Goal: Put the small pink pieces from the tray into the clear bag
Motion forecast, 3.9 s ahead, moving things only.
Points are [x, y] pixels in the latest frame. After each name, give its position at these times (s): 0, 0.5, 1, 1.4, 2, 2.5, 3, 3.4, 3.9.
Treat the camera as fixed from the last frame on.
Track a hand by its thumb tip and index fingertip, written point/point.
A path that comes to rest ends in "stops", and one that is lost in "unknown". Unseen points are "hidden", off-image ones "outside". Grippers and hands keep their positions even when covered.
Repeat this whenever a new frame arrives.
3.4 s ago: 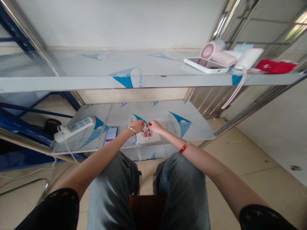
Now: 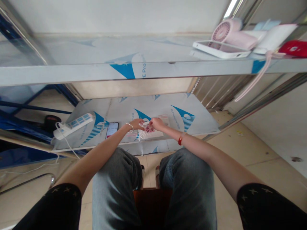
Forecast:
right hand: [151, 125]/[151, 126] [147, 118]/[147, 118] [155, 128]/[155, 129] [155, 130]/[156, 131] [151, 121]/[151, 122] [148, 119]/[149, 122] [154, 128]/[153, 128] [155, 129]/[155, 129] [148, 121]/[147, 121]

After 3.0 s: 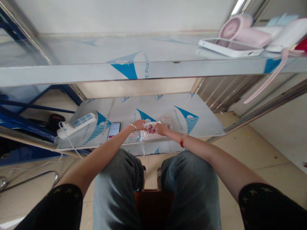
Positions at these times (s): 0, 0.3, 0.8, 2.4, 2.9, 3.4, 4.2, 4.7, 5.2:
right hand: [156, 129]/[155, 128] [157, 130]/[157, 130] [150, 122]/[149, 122] unknown

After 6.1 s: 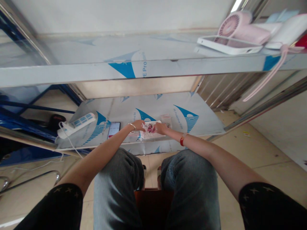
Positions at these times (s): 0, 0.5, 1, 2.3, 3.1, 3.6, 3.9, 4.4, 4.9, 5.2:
small clear plastic bag: [145, 125] [146, 124] [145, 124] [150, 117] [151, 116] [152, 116] [151, 115] [152, 118] stops
left hand: [145, 132]/[145, 125] [145, 132]/[145, 126] [145, 132]/[146, 126] [154, 117]/[150, 116] [148, 118]/[146, 118] [149, 115]/[147, 116] [148, 115]/[146, 116] [150, 118]/[149, 119] stops

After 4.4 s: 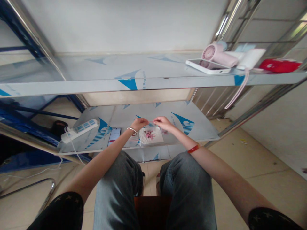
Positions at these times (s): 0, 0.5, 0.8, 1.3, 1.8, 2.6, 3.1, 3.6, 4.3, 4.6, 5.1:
small clear plastic bag: [151, 123] [150, 124] [150, 124] [150, 125] [150, 127] [151, 131] [151, 131] [152, 131] [152, 130] [153, 130] [151, 133]
left hand: [149, 123]/[148, 124] [148, 123]/[148, 125] [149, 124]/[149, 125] [149, 125]/[149, 126] [148, 128]/[148, 129] [149, 131]/[147, 133] [150, 133]/[148, 135] [150, 133]/[148, 135] [149, 133]/[147, 135] [150, 132]/[149, 134] [151, 132]/[150, 133]
right hand: [153, 122]/[153, 123] [152, 123]/[152, 124] [152, 124]/[152, 125] [152, 125]/[150, 126] [152, 127]/[152, 128] [151, 134]/[152, 135] [150, 134]/[151, 135] [150, 134]/[155, 135] [151, 134]/[156, 135] [153, 133]/[156, 133] [162, 129]/[161, 129]

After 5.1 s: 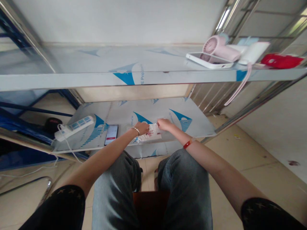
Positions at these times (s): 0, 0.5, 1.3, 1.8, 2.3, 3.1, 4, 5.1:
small clear plastic bag: [149, 130] [137, 132] [132, 135] [132, 136] [132, 137] hidden hidden hidden
small clear plastic bag: hidden hidden [162, 123] [162, 122] [151, 120] [150, 121] [149, 121] [148, 125]
left hand: [149, 130]/[147, 130] [137, 130]/[137, 130] [126, 134]/[132, 133] unknown
right hand: [160, 126]/[159, 126] [164, 126]/[162, 124] [163, 126]/[159, 121] [163, 125]/[159, 120] [150, 118]/[151, 122] [149, 119]/[147, 121] [149, 119]/[150, 122] [148, 124]/[147, 128]

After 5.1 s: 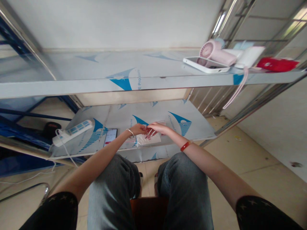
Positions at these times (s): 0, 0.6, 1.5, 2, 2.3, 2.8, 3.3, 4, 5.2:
left hand: [148, 133]/[147, 134] [149, 131]/[145, 133] [146, 128]/[146, 131] [148, 127]/[146, 129] [143, 125]/[143, 128] [143, 125]/[143, 127] [145, 127]/[145, 129] [147, 132]/[144, 127] [146, 133]/[143, 127]
right hand: [147, 127]/[146, 131] [148, 130]/[147, 131] [149, 129]/[147, 132] [152, 127]/[152, 130] [151, 126]/[150, 125] [146, 125]/[145, 125] [147, 131]/[146, 127] [149, 125]/[147, 124] [151, 128]/[151, 128]

